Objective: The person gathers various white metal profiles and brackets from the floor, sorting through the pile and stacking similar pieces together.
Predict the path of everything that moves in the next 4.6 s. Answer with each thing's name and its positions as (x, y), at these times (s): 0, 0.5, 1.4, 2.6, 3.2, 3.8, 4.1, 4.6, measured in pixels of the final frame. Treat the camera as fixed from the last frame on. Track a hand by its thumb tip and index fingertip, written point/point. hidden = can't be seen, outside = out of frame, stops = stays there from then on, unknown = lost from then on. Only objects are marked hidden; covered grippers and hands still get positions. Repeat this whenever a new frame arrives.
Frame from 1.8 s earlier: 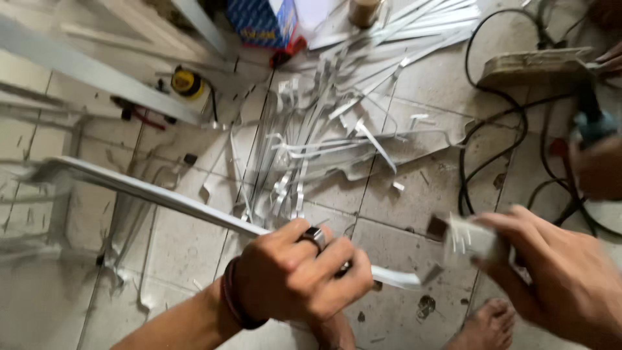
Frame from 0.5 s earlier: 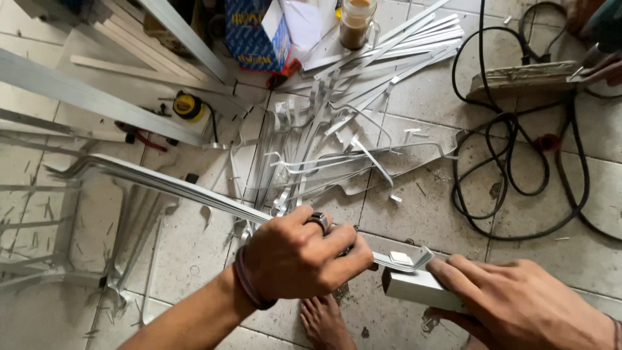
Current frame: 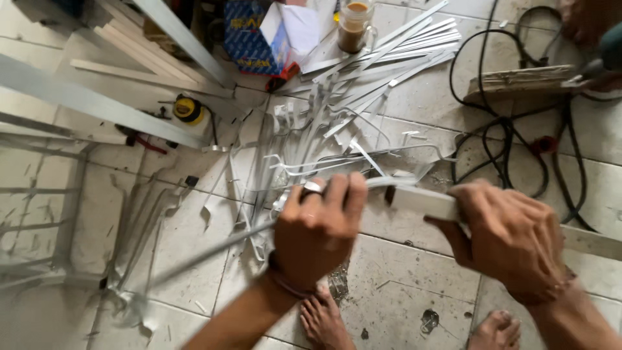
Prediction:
bundle of bent metal strips: (262, 228) (331, 269) (328, 192) (242, 212) stops
square aluminium tube bending jig: (505, 222) (428, 194) (444, 284) (420, 269) stops
left hand: (363, 186)/(352, 172) (391, 190)/(385, 158) (326, 194)/(341, 178) (368, 192)/(358, 149) (323, 216)/(309, 191) (316, 216)/(315, 194) (370, 255)/(377, 249) (325, 204)/(324, 186)
right hand: (435, 215)/(459, 202) (419, 195)/(433, 199) (398, 276)/(401, 260) (404, 171)/(423, 175) (368, 143)/(378, 133) (371, 124)/(383, 118) (410, 87)/(417, 85) (360, 141)/(371, 135)

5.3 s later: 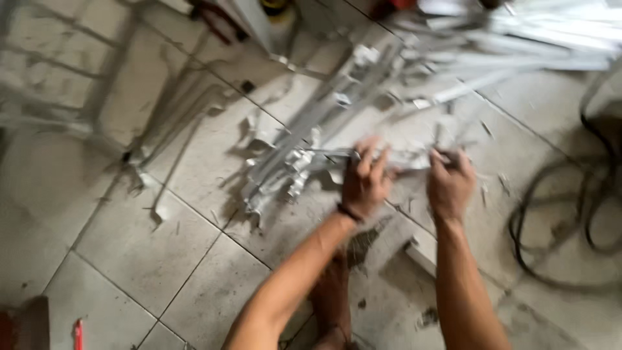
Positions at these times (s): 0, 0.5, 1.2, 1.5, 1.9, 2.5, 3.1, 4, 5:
short bent metal bracket: hidden (273, 250) (161, 275) (162, 282) (157, 258) (157, 258) (167, 263) (479, 221) (466, 211)
left hand: (401, 167)/(389, 147) (272, 194)/(290, 194) (167, 270)/(167, 259) (181, 273)/(166, 253) (251, 169)/(237, 138) (349, 156)/(338, 120) (189, 282)/(160, 268) (404, 182)/(375, 131) (317, 156)/(316, 153)
right hand: (433, 152)/(440, 152) (332, 255)/(320, 221) (366, 224)/(361, 205) (365, 228)/(366, 204) (406, 276)/(417, 230) (403, 284)/(414, 241) (411, 279)/(414, 248) (480, 220)/(466, 222) (441, 127)/(443, 120)

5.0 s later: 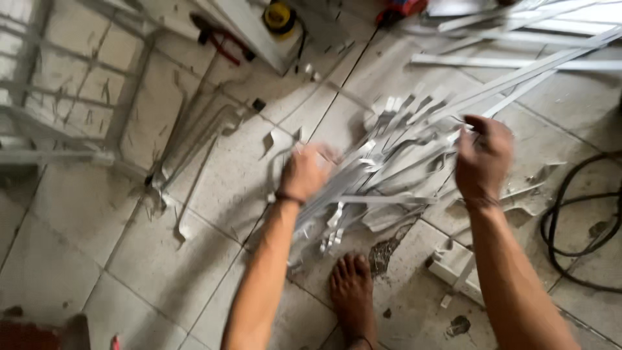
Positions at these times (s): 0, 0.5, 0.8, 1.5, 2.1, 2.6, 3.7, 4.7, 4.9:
left hand: (331, 162)/(331, 159) (290, 92)/(299, 87) (338, 209)/(321, 171) (318, 161)/(316, 149) (328, 156)/(319, 153) (343, 153)/(332, 137) (249, 174)/(234, 174) (364, 122)/(350, 95) (332, 100)/(327, 91)
right hand: (461, 125)/(463, 117) (396, 239)/(396, 226) (392, 225)/(391, 220) (394, 233)/(392, 221) (405, 220)/(404, 194) (366, 219)/(366, 209) (408, 189)/(413, 183) (357, 195)/(373, 179) (376, 182)/(389, 177)

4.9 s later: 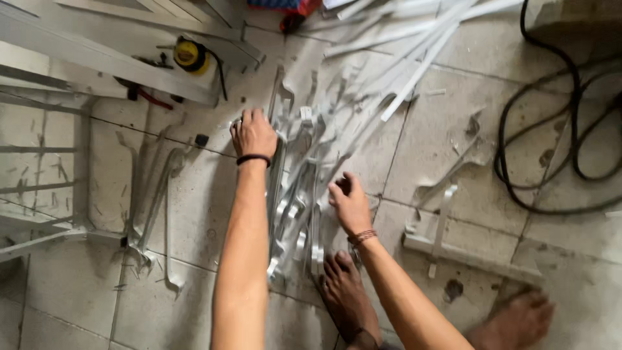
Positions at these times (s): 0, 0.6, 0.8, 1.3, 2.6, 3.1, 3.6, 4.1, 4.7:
bundle of bent metal strips: (290, 194) (292, 206) (286, 186) (275, 194) stops
bunch of straight white metal strips: hidden hidden hidden hidden (418, 14) outside outside outside (280, 128)
single straight white metal strip: (418, 73) (418, 73) (418, 73) (418, 73) (418, 73) (418, 73) (418, 73) (451, 111) hidden
left hand: (267, 120)/(261, 114) (298, 188)/(276, 182) (303, 199)/(262, 166) (414, 91)/(408, 37) (420, 33)/(417, 9) (420, 14)/outside outside outside (276, 83)/(307, 75)
right hand: (325, 185)/(341, 175) (309, 199)/(325, 183) (296, 210)/(300, 182) (440, 217)/(437, 206) (446, 235)/(440, 227) (458, 237)/(455, 223) (469, 120)/(468, 125) (450, 139)/(444, 139) (358, 238)/(347, 233)

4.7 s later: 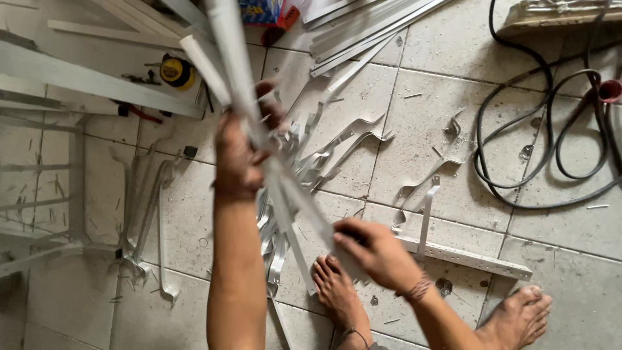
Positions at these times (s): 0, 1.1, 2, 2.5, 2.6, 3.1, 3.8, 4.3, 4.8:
bunch of straight white metal strips: (255, 136) (273, 120) (323, 79) (364, 85) (351, 114) (399, 247) (319, 200) (336, 215) (321, 173)
left hand: (243, 94)/(274, 85) (268, 88)/(300, 109) (357, 154)/(366, 173) (389, 89)/(400, 91) (359, 31)/(405, 36) (418, 286)/(445, 250) (372, 220)/(320, 154) (358, 241)/(359, 230) (302, 154)/(245, 97)
right hand: (337, 239)/(328, 234) (407, 209)/(385, 199) (377, 225)/(370, 192) (360, 215)/(348, 213) (355, 229)/(343, 223) (355, 216)/(362, 223) (329, 186)/(328, 199) (325, 196)/(329, 210) (336, 194)/(338, 212)

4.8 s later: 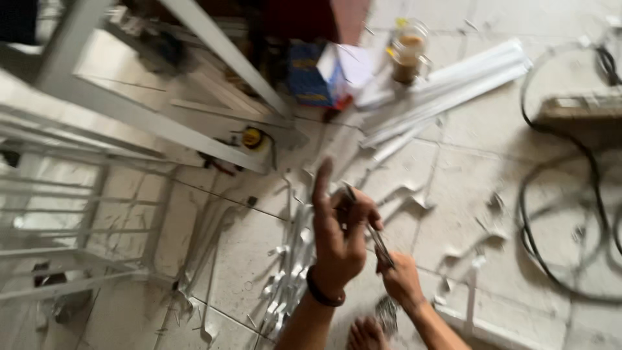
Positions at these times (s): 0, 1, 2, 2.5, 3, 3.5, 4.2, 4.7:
bunch of straight white metal strips: (369, 228) (391, 235) (386, 267) outside (512, 243) (532, 277) (606, 334) (581, 320)
long strip with bent ends: hidden hidden (419, 217) (424, 219) (424, 227) (333, 242) hidden hidden
few straight white metal strips: hidden (424, 136) (424, 136) (424, 136) (424, 136) (424, 136) (461, 110) (466, 103)
left hand: (364, 204)/(328, 161) (384, 198)/(351, 150) (366, 236)/(364, 216) (437, 225)/(434, 229) (435, 246)/(434, 249) (326, 256)/(328, 248) (404, 145)/(406, 133) (413, 129)/(416, 130)
right hand: (379, 254)/(379, 273) (415, 311)/(417, 273) (402, 299)/(388, 285) outside (453, 209)/(474, 204) (507, 291)/(513, 297) outside/(569, 347) (544, 328)/(534, 316)

